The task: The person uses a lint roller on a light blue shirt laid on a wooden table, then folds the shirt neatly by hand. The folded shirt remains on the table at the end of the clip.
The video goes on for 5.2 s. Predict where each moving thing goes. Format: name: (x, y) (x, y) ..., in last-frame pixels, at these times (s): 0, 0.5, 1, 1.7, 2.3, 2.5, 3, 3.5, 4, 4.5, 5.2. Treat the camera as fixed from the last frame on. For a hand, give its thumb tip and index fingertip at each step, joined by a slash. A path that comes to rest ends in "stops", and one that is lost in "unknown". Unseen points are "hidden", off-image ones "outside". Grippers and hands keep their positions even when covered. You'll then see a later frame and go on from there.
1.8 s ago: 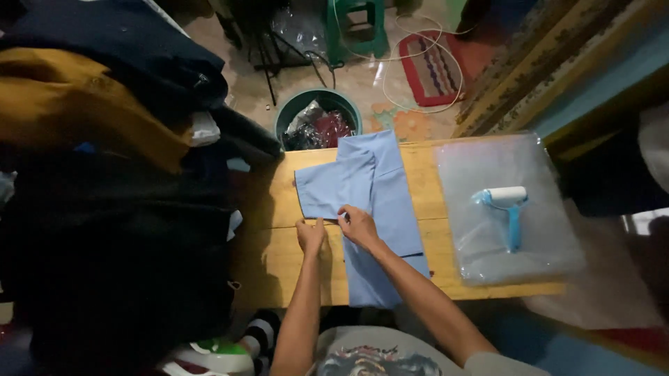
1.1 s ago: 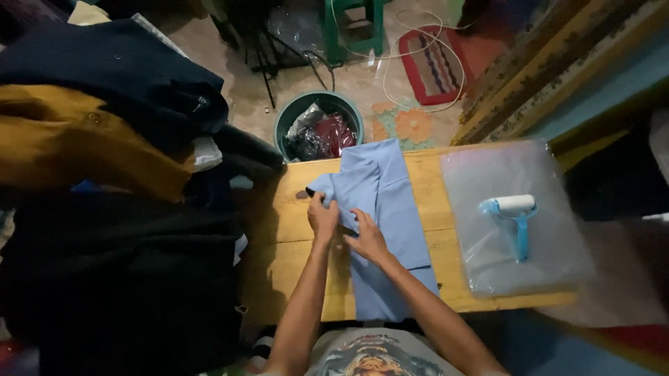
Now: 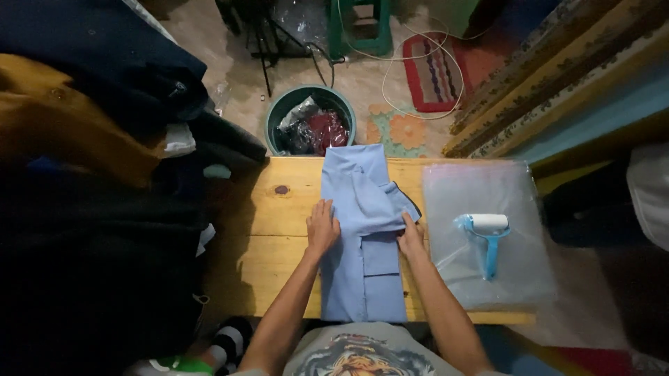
left hand: (336, 219)/(333, 200) (352, 262)/(348, 236) (348, 263)/(343, 238) (334, 162)/(339, 146) (320, 150)/(324, 147) (320, 148)/(321, 146) (344, 208)/(335, 185) (349, 204)/(336, 182) (352, 221)/(346, 196) (348, 202)/(341, 178) (348, 315)/(343, 291)
right hand: (398, 202)/(408, 210) (404, 212)/(424, 226) (397, 228)/(408, 234) (336, 275)/(351, 252) (350, 266)/(357, 268) (345, 269)/(359, 262) (327, 282)/(340, 258) (343, 283)/(357, 267) (349, 266)/(362, 247) (354, 240)/(359, 221) (362, 276)/(363, 265)

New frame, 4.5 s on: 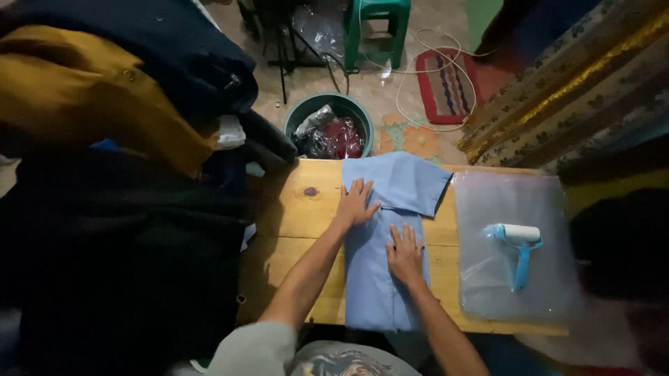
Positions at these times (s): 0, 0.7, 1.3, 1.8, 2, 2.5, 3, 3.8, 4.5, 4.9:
light blue shirt: (384, 229) (385, 236) (389, 242) (389, 243) (392, 245) (387, 238) stops
left hand: (381, 204)/(373, 180) (382, 318)/(377, 293) (360, 312)/(344, 295) (346, 297)/(345, 297) (348, 300)/(349, 307) (347, 300)/(346, 305) (353, 291)/(349, 294) (357, 287)/(351, 291) (371, 253)/(362, 225) (383, 268)/(374, 242)
right hand: (386, 242)/(392, 224) (394, 280)/(395, 268) (398, 317)/(399, 308) (390, 319)/(394, 314) (390, 320)/(394, 325) (386, 322)/(398, 326) (376, 277)/(382, 255) (390, 287)/(393, 267) (415, 210)/(424, 189) (415, 217)/(424, 197)

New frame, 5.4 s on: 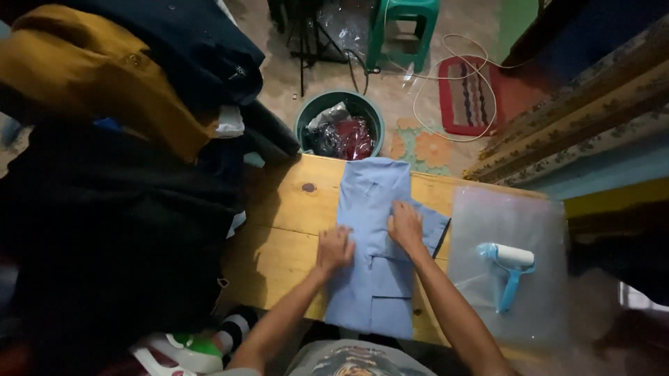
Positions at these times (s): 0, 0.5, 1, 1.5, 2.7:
left hand: (355, 241)/(354, 229) (354, 172)/(355, 160) (344, 160)/(341, 155) (374, 230)/(367, 207) (374, 230)/(372, 229)
right hand: (391, 218)/(393, 203) (386, 196)/(387, 182) (389, 183)/(392, 184) (415, 215)/(417, 201) (382, 202)/(379, 200)

